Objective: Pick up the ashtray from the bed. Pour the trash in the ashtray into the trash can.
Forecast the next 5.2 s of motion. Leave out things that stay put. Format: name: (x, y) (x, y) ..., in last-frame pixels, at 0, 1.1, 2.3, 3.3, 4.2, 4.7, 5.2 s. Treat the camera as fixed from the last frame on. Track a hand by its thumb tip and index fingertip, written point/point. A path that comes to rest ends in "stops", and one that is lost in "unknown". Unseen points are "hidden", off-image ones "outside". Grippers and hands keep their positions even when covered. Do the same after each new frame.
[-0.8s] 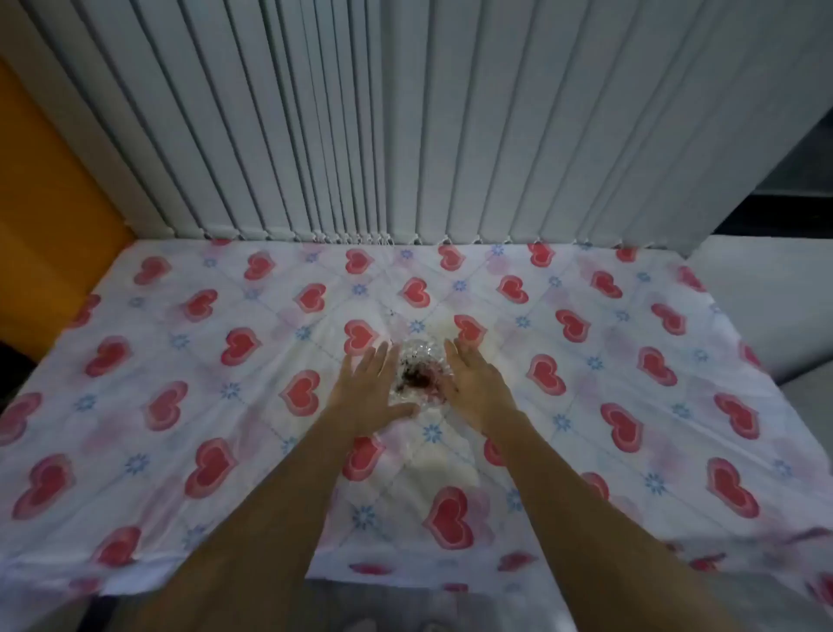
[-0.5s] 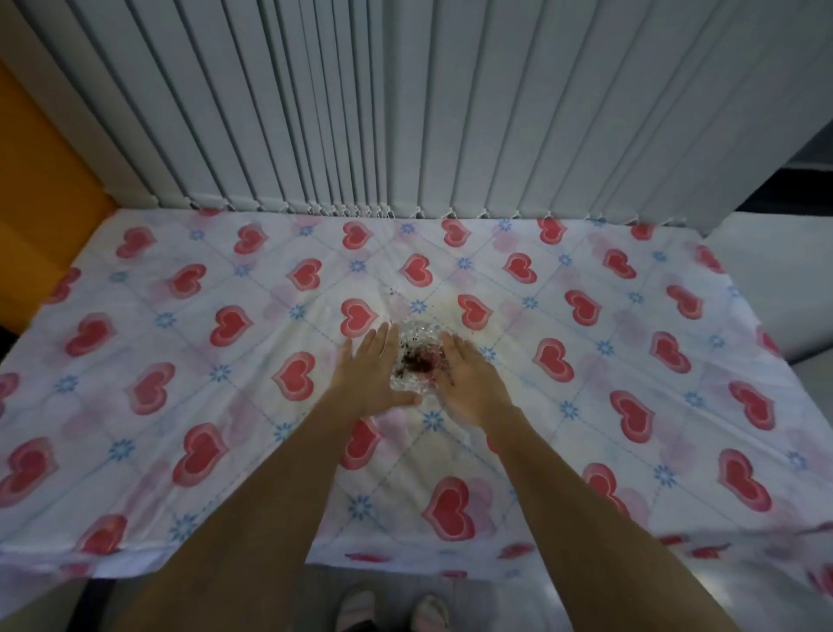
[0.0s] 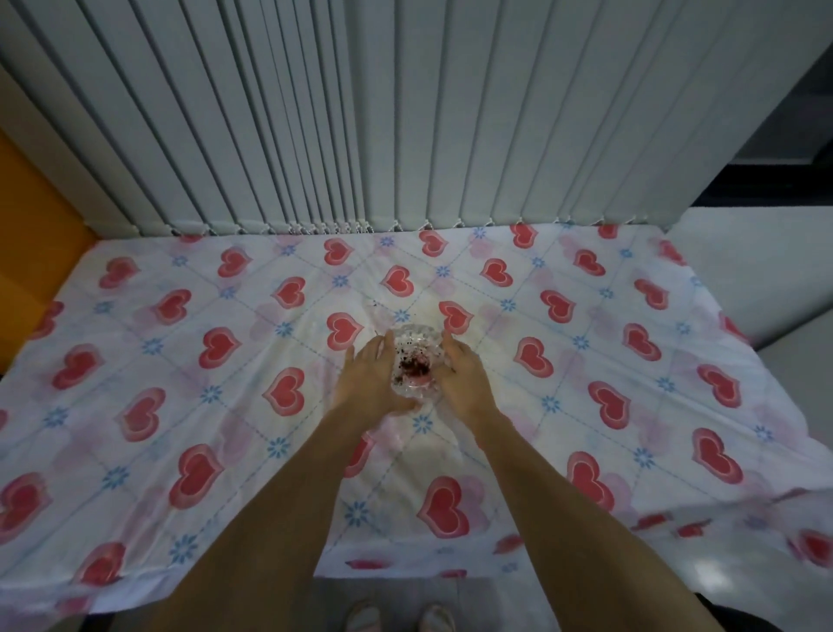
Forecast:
clear glass ashtray: (418, 362) outside outside outside outside outside outside
left hand: (422, 399)/(387, 325) outside outside outside outside outside outside
right hand: (436, 360)/(444, 329) outside outside outside outside outside outside

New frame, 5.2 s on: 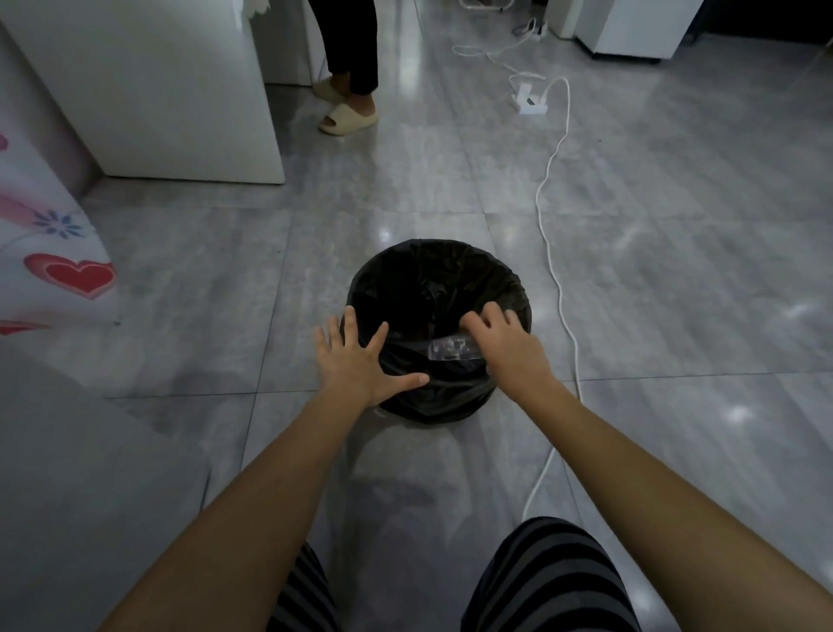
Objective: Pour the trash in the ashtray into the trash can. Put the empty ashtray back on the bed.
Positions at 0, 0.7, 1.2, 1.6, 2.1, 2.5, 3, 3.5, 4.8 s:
clear glass ashtray: (456, 348) (486, 317) (460, 333) (466, 330) outside hidden hidden hidden hidden
left hand: (427, 376)/(384, 315) (481, 368)/(447, 269) (460, 381)/(428, 292) (467, 377)/(432, 293) (480, 41)/outside unknown
right hand: (491, 346)/(470, 320) (497, 308)/(500, 274) (468, 385)/(487, 276) (481, 378)/(485, 275) outside unknown

